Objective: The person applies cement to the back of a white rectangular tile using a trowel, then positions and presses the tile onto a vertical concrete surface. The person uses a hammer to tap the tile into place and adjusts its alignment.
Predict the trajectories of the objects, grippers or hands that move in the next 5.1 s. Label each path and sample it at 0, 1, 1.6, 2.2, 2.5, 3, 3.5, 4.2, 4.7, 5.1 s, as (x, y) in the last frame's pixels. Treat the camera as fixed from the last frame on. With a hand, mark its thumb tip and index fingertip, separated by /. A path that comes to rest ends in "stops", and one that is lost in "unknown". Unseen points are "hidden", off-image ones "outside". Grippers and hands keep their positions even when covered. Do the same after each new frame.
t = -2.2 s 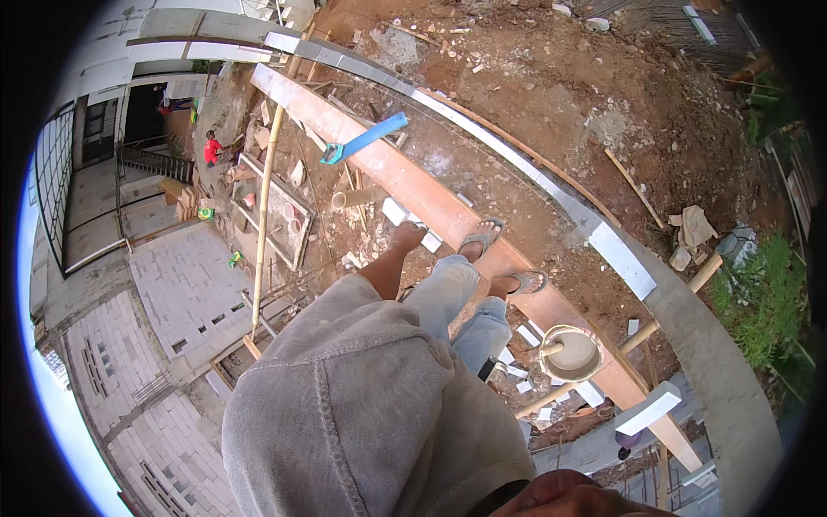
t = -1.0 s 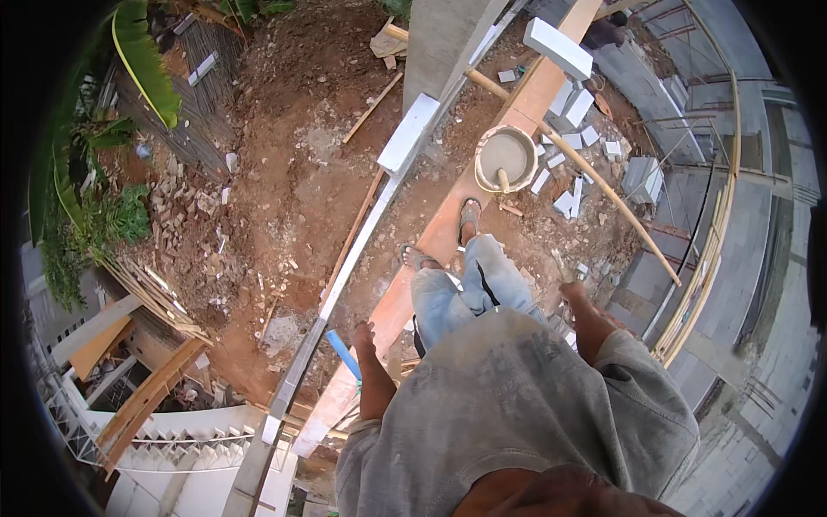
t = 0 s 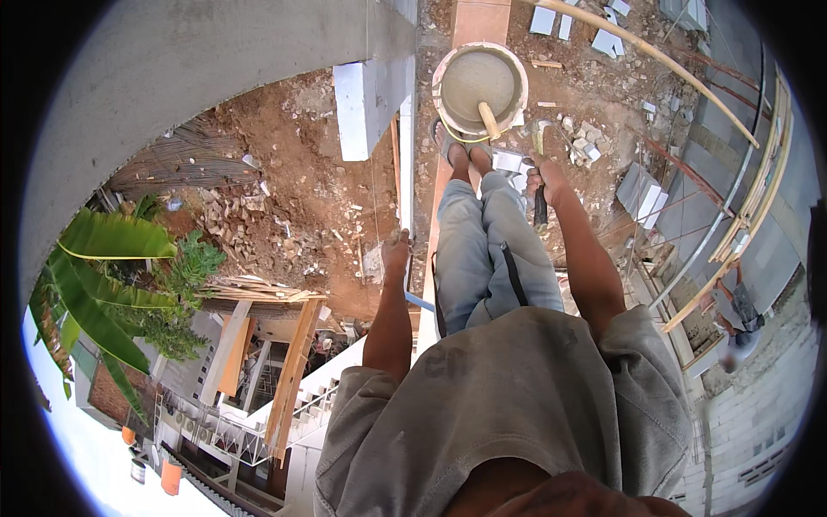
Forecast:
bucket of mortar with trowel: (479, 92) (474, 90) (385, 159) (396, 174) (423, 140) (443, 79) (460, 32) (469, 51) (462, 40) outside
claw hammer: (539, 155) hidden (588, 199) outside outside hidden hidden outside hidden outside
left hand: (406, 229)/(412, 240) (440, 107)/(452, 103) (354, 196)/(371, 188) (370, 242)/(386, 232) (393, 210)/(408, 201) (448, 156)/(459, 143) (459, 113)/(477, 97) (473, 99)/(487, 91) (456, 74)/(471, 76) outside/(452, 2)
right hand: (533, 155)/(533, 163) (525, 282)/(523, 286) (585, 207)/(581, 222) (625, 3)/(629, 16) outside unknown

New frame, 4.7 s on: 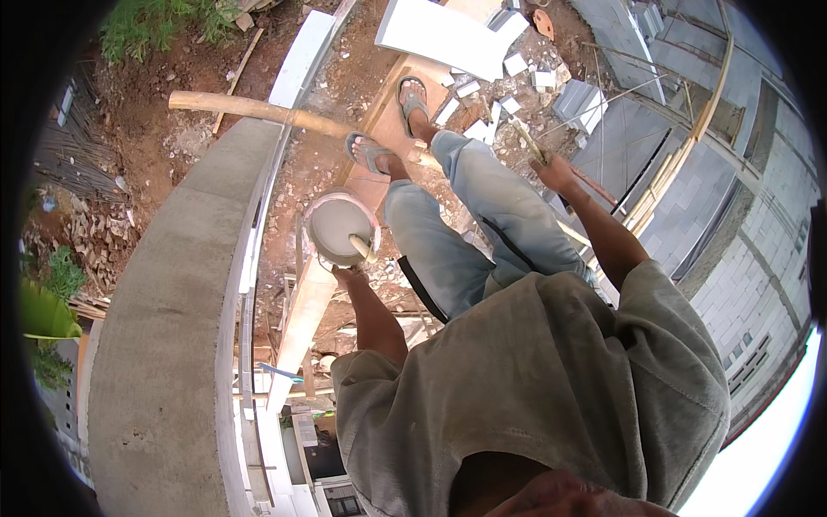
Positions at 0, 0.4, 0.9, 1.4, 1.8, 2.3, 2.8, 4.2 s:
bucket of mortar with trowel: (341, 229) (343, 193) (503, 16) (571, 5) (551, 12) (524, 10) stops
claw hammer: (530, 142) (534, 181) (487, 214) (441, 267) (436, 246) (460, 154) (449, 140) (426, 108)
left hand: (328, 265)/(339, 264) (332, 229)/(344, 230) (465, 34)/(451, 48) outside outside outside (345, 100)/(341, 110) (312, 252)/(317, 252)
right hand: (527, 160)/(536, 156) (528, 189)/(538, 193) (482, 222)/(481, 229) (439, 274)/(436, 282) (437, 250)/(430, 259) (461, 162)/(464, 162) (449, 152)/(453, 147) (464, 117)/(463, 118)

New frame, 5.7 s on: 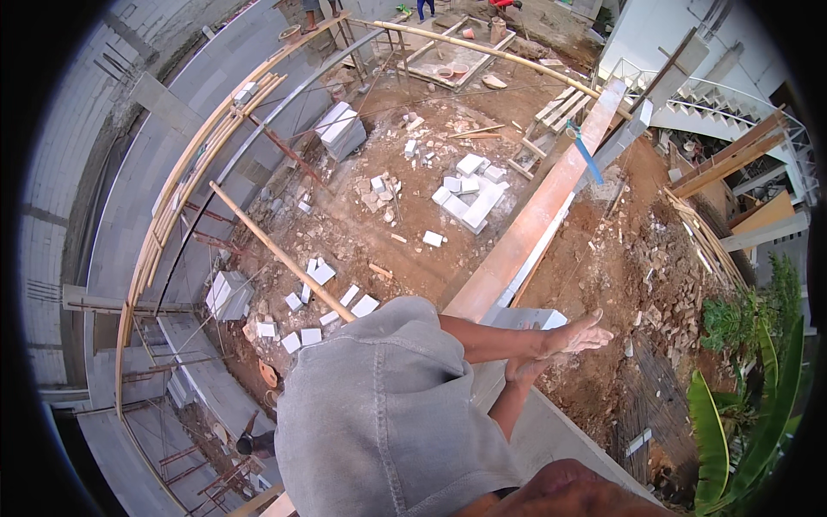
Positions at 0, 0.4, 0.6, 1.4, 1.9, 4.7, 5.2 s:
left hand: (594, 310)/(605, 337) (593, 269)/(613, 277) (605, 286)/(626, 280) (586, 285)/(599, 278) (556, 251)/(572, 269) unknown
right hand: (559, 355)/(547, 327) (567, 305)/(547, 273) (537, 301)/(540, 287) (579, 311)/(564, 271) (556, 303)/(568, 271) (507, 406)/(497, 400) (504, 406)/(495, 400)

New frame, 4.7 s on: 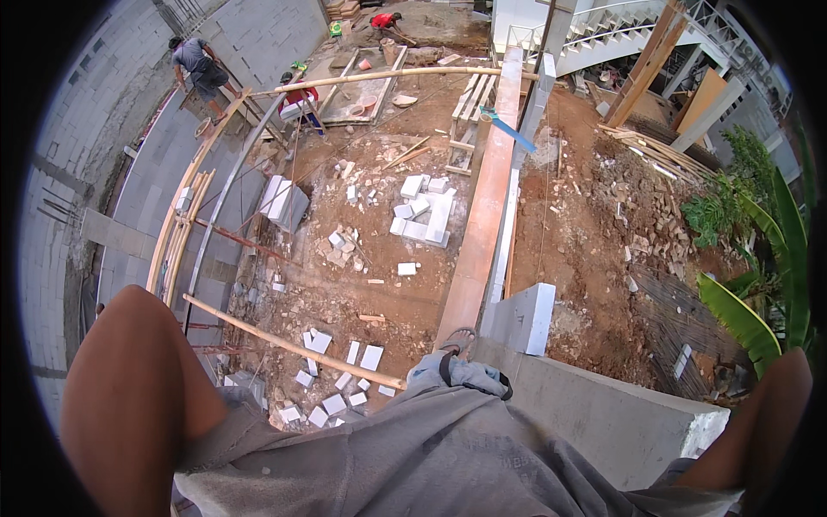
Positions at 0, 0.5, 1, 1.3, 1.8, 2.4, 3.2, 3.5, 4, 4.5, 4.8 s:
right hand: (526, 390)/(516, 389) (523, 392)/(515, 390) (654, 319)/(643, 284) (499, 360)/(504, 353) (546, 402)/(522, 395) (507, 406)/(494, 413) (536, 277)/(532, 287) (532, 230)/(522, 240) (554, 239)/(547, 255) (504, 193)/(509, 219) (507, 191)/(515, 216)

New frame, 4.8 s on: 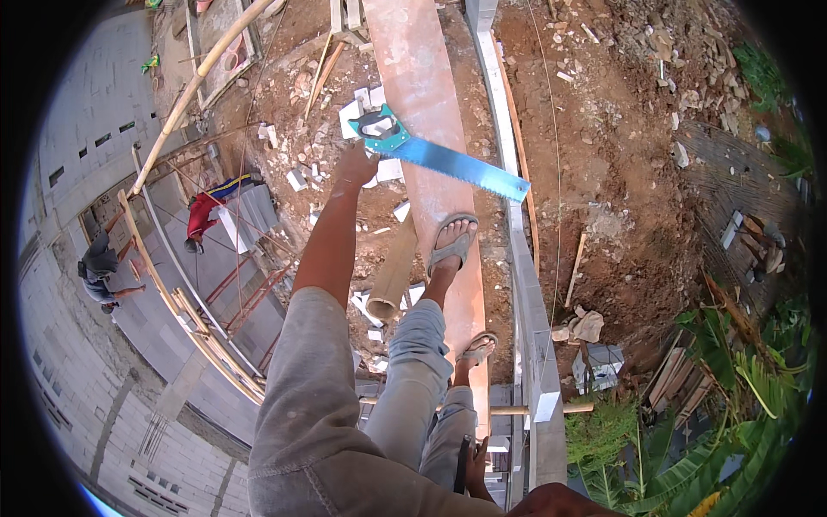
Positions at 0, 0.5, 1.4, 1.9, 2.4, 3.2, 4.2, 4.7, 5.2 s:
hand saw with teal handle: (439, 158) (442, 158) (509, 430) outside (433, 499) outside outside (457, 508) (458, 500)
left hand: (374, 156)/(360, 140) (357, 132)/(358, 112) (432, 353)/(441, 336) (508, 495)/(520, 489) (510, 447)/(522, 427) (501, 504)/(501, 490) (473, 499)/(479, 498) (493, 486)/(494, 481) (527, 473)/(535, 468)
right hand: (467, 445)/(487, 438) (459, 444)/(475, 436) (482, 414)/(487, 411) (523, 501)/(514, 484) (424, 471)/(422, 469) outside/(441, 508) (427, 512)/(427, 504) (434, 493)/(434, 491) (440, 488)/(433, 483)

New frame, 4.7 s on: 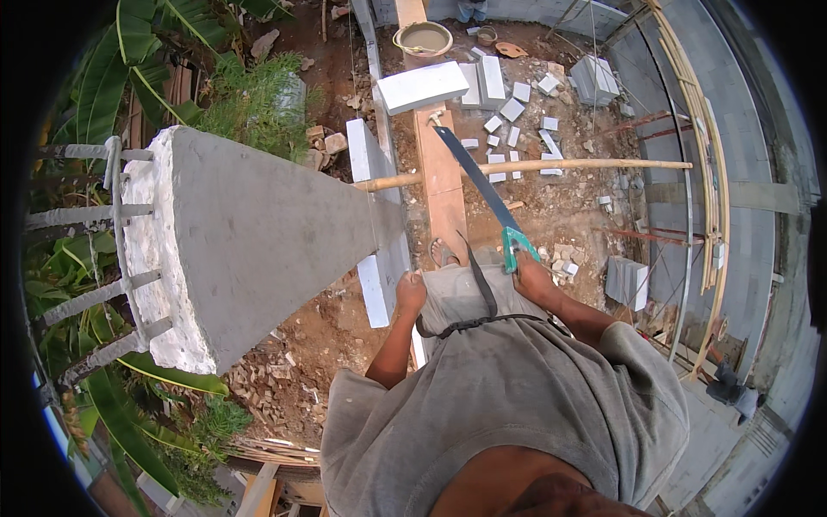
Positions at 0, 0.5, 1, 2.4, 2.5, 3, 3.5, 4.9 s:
claw hammer: (438, 121) (438, 121) (438, 121) (445, 129) (444, 128) (414, 179) (454, 274) hidden
hand saw with teal handle: (486, 194) (482, 179) (490, 119) (433, 67) (429, 70) (419, 83) (421, 87) (443, 33)
left hand: (422, 272)/(423, 282) (370, 274)/(363, 285) (396, 236)/(399, 248) (456, 141)/(451, 142) (457, 140)/(452, 141) (434, 187)/(437, 195) (465, 288)/(466, 287) (397, 138)/(399, 145)
right hand: (519, 275)/(520, 258) (513, 197)/(523, 195) (502, 133)/(512, 140) (439, 99)/(446, 105) (440, 99)/(448, 105) (436, 96)/(442, 102) (427, 87)/(436, 92) (455, 55)/(456, 47)

